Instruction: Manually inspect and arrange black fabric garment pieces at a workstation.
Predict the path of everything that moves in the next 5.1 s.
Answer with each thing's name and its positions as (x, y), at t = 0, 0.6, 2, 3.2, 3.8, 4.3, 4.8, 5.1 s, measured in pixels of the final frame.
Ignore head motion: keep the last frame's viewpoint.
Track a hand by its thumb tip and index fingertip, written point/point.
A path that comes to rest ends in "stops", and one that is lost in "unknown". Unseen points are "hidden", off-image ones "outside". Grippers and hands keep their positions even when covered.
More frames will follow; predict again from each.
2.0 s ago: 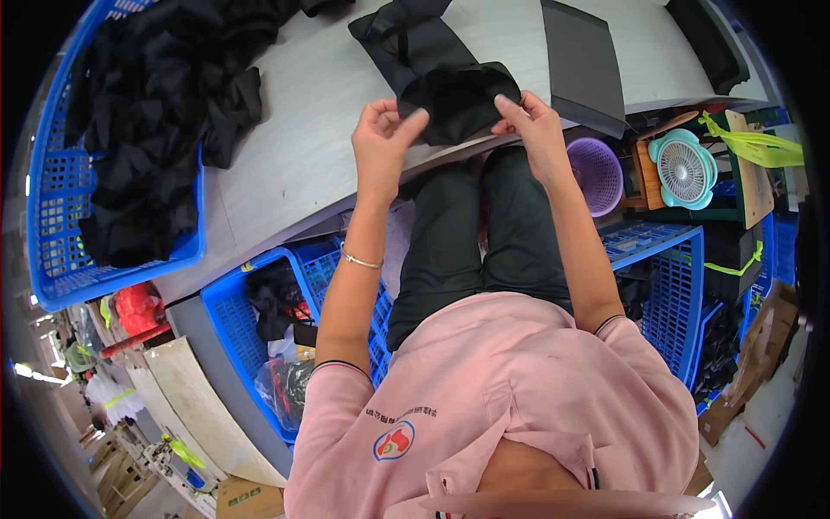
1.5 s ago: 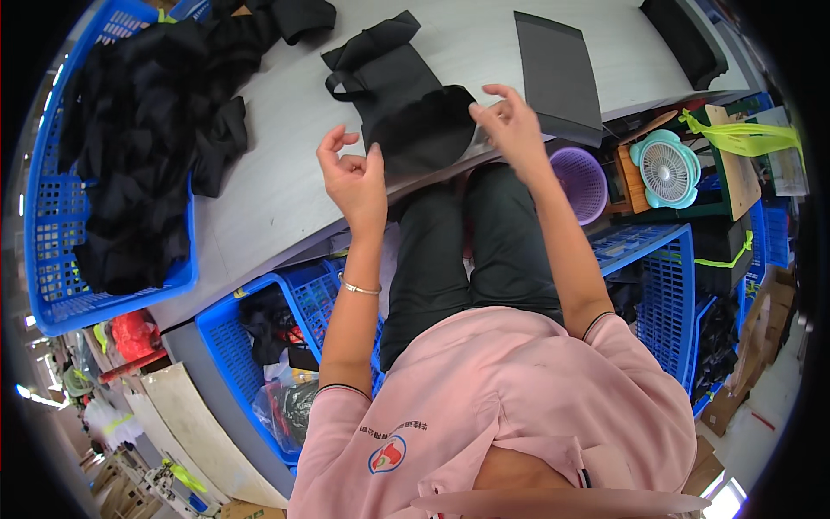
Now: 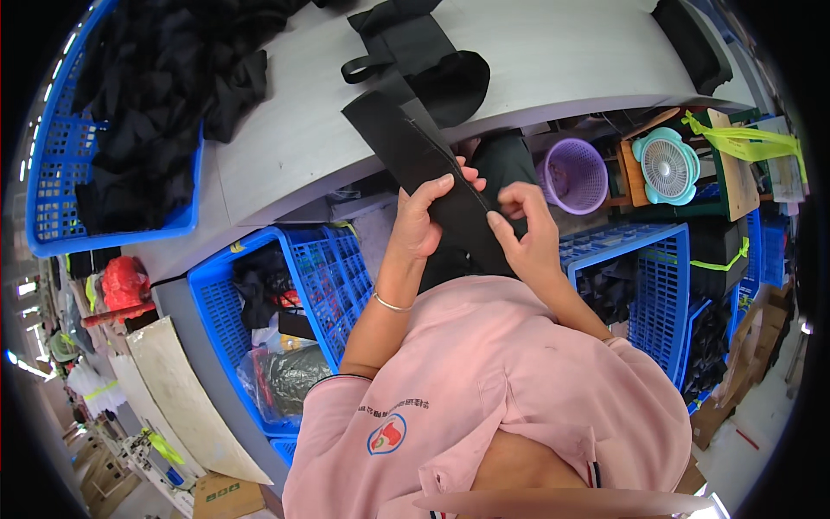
black fabric cover with strap: (421, 54) (410, 45) (492, 86) (452, 78) (428, 79) (449, 99) (433, 160) (482, 188)
flat dark grey insert panel: (428, 162) (478, 146) (506, 181) hidden hidden hidden hidden hidden
left hand: (448, 181)/(458, 160) (402, 110)/(402, 95) (472, 171)/(481, 120) (416, 167)/(412, 142) (448, 172)/(457, 163) (463, 192)/(474, 197) (413, 178)/(420, 167) (427, 194)/(446, 185)
right hand: (497, 208)/(503, 197) (510, 190)/(508, 164) (518, 127)/(501, 114) (458, 134)/(460, 112) (430, 164)/(427, 146) (430, 167)/(431, 155) (481, 218)/(475, 214) (515, 183)/(501, 182)

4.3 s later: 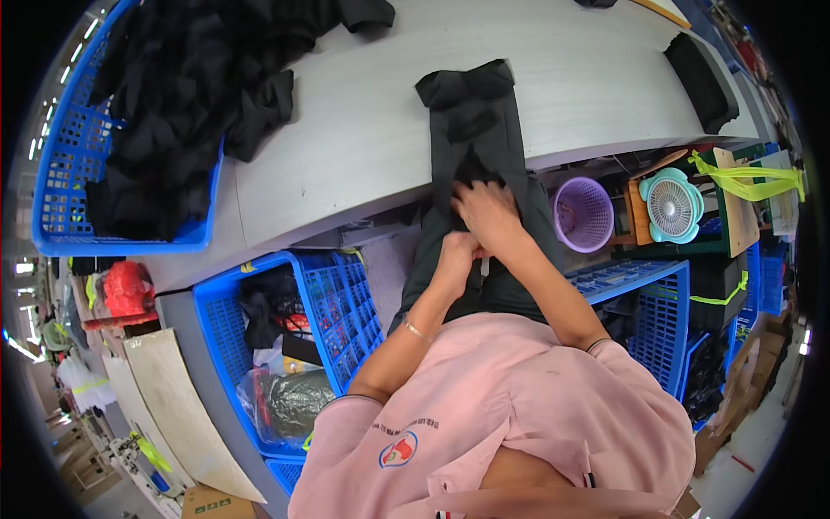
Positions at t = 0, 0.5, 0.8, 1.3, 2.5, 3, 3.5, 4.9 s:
black fabric cover with strap: (476, 143) (454, 203) (492, 231) (515, 270) hidden hidden hidden hidden
black fabric cover with strap: (366, 13) (366, 13) (366, 13) (366, 13) (366, 13) (421, 53) (518, 187) (432, 190)
left hand: (481, 233)/(491, 238) (436, 218)/(441, 206) (448, 236)/(465, 226) (475, 261)/(479, 241) (383, 67)/(381, 48) (423, 95)/(424, 88) (531, 271)/(533, 261) (397, 119)/(403, 122)
right hand: (451, 207)/(452, 194) (502, 263)/(496, 259) (535, 230)/(521, 228) (554, 251)/(553, 254) (516, 233)/(521, 214) (493, 208)/(492, 188) (494, 206)/(498, 189) (461, 259)/(451, 233)

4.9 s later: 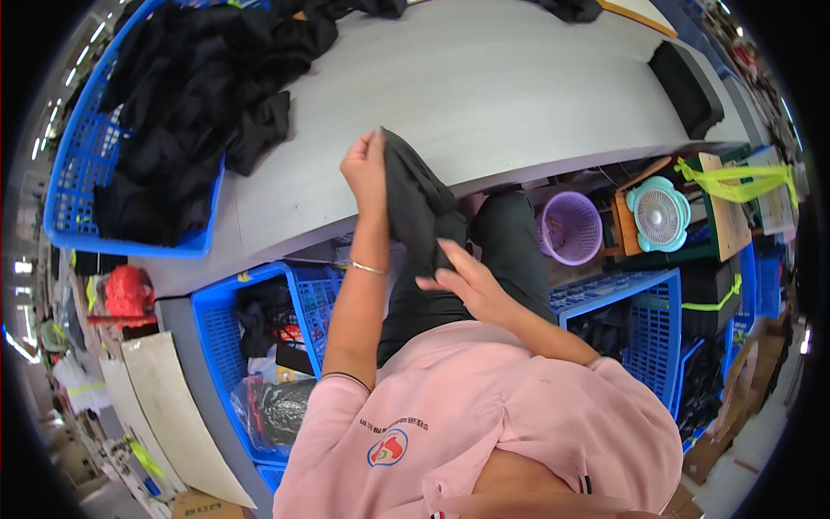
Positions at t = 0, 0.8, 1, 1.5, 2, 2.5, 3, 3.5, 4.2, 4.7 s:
black fabric cover with strap: (419, 201) (451, 259) (479, 267) (420, 245) (404, 261) (419, 221) (411, 224) (437, 120) (453, 115) (471, 111)
left hand: (389, 137)/(395, 140) (405, 184)/(419, 190) (449, 231)/(466, 229) (418, 226)/(443, 210) (423, 207)/(398, 166) (437, 221)/(429, 188) (413, 219)/(408, 191) (392, 204)/(390, 189) (397, 115)/(435, 107) (459, 130)/(452, 107)
right hand: (444, 265)/(437, 242) (479, 207)/(458, 210) (467, 189)/(465, 201) (428, 265)/(428, 272) (464, 238)/(451, 240) (502, 164)/(502, 150) (469, 203)/(466, 189) (507, 101)/(509, 98) (484, 126)/(466, 126) (476, 141)/(477, 134)

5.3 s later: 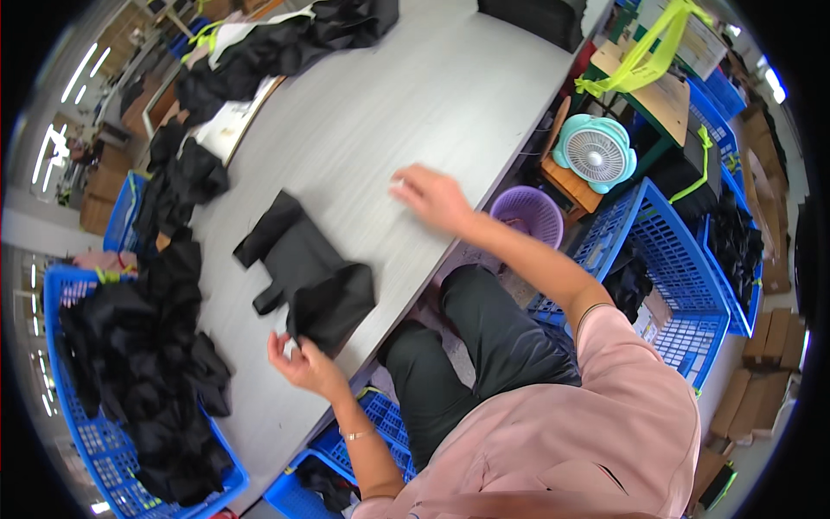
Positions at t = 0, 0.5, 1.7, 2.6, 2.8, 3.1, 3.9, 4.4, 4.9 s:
black fabric cover with strap: (306, 272) (299, 276) (305, 270) (301, 291) (300, 303) (290, 349) (290, 349) (317, 314) (348, 324)
stack of dark grey insert panels: (534, 18) (534, 18) (430, 109) (404, 147) stops
flat dark grey insert panel: hidden hidden (417, 79) (370, 125) (368, 125) (331, 333) (408, 368) (408, 351) (381, 346)
left hand: (301, 336)/(271, 332) (308, 349)/(291, 344) (313, 337)/(300, 329) (323, 324)/(309, 322) (315, 330)/(291, 329) (361, 388)/(369, 329) (389, 378)/(395, 346) (332, 338)/(309, 311) (330, 363)/(316, 335)
right hand: (397, 193)/(398, 172) (548, 61)/(585, 52) (467, 203)/(468, 197) (392, 169)/(389, 145) (399, 148)/(411, 146) (419, 368)/(412, 360) (462, 394)/(452, 363) (435, 357)/(415, 336) (418, 377)/(405, 353)

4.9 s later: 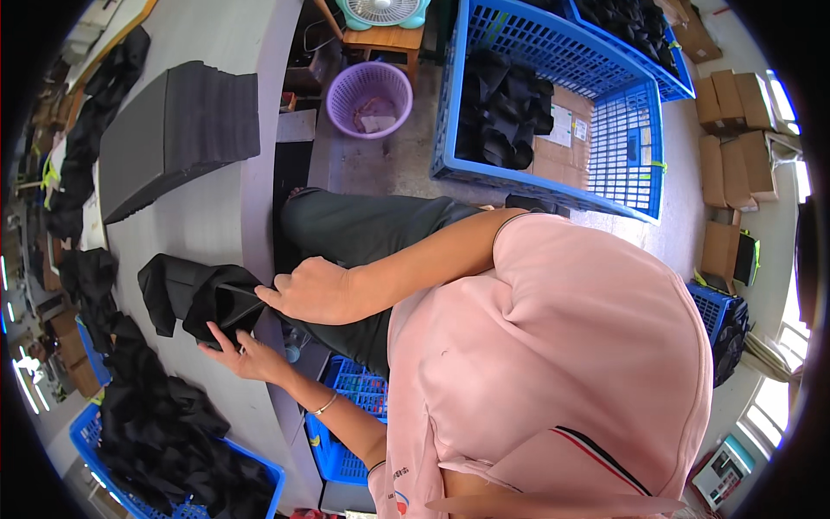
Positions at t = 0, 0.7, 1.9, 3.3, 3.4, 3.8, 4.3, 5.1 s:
black fabric cover with strap: (195, 296) (188, 360) (211, 391) (200, 373) (209, 367) (207, 328) (206, 332) (257, 362)
left hand: (236, 333)/(210, 319) (263, 337)/(221, 316) (290, 342)/(244, 351) (290, 348)/(263, 350) (287, 353)/(270, 346) (291, 311)/(293, 302) (292, 324)/(280, 325) (290, 343)/(286, 327)
right hand: (295, 299)/(269, 286) (319, 304)/(294, 302) (239, 293)/(235, 288) (243, 308)/(224, 291) (245, 311)/(235, 298) (276, 303)/(252, 298) (281, 321)/(267, 316) (303, 288)/(291, 279)

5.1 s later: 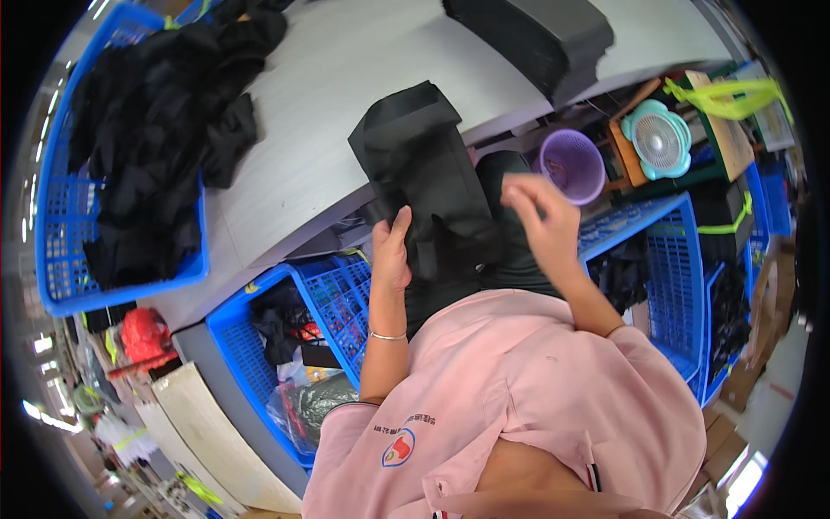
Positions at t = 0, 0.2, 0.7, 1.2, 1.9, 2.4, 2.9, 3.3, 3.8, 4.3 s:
black fabric cover with strap: (425, 182) (482, 211) (501, 235) (531, 233) (678, 346) hidden hidden hidden hidden hidden
crumpled black fabric cover: (230, 139) (230, 139) (230, 139) (230, 139) (230, 139) (230, 139) (256, 130) (293, 137) (368, 166) (423, 131)
left hand: (406, 207)/(409, 195) (458, 239)/(455, 217) (457, 223)/(477, 211) (478, 202)/(502, 194) (527, 252)/(525, 245) (384, 176)/(384, 168) (310, 148)/(274, 138) (307, 119)/(262, 110) (414, 149)/(409, 144) (498, 185)/(490, 177)
right hand: (511, 198)/(510, 184) (527, 189)/(511, 187) (532, 208)/(527, 189) (592, 270)/(574, 233) (657, 365)/(666, 364) (590, 250)/(598, 238) (510, 206)/(505, 190) (461, 214)/(451, 203) (424, 178)/(411, 163) (480, 184)/(468, 167)

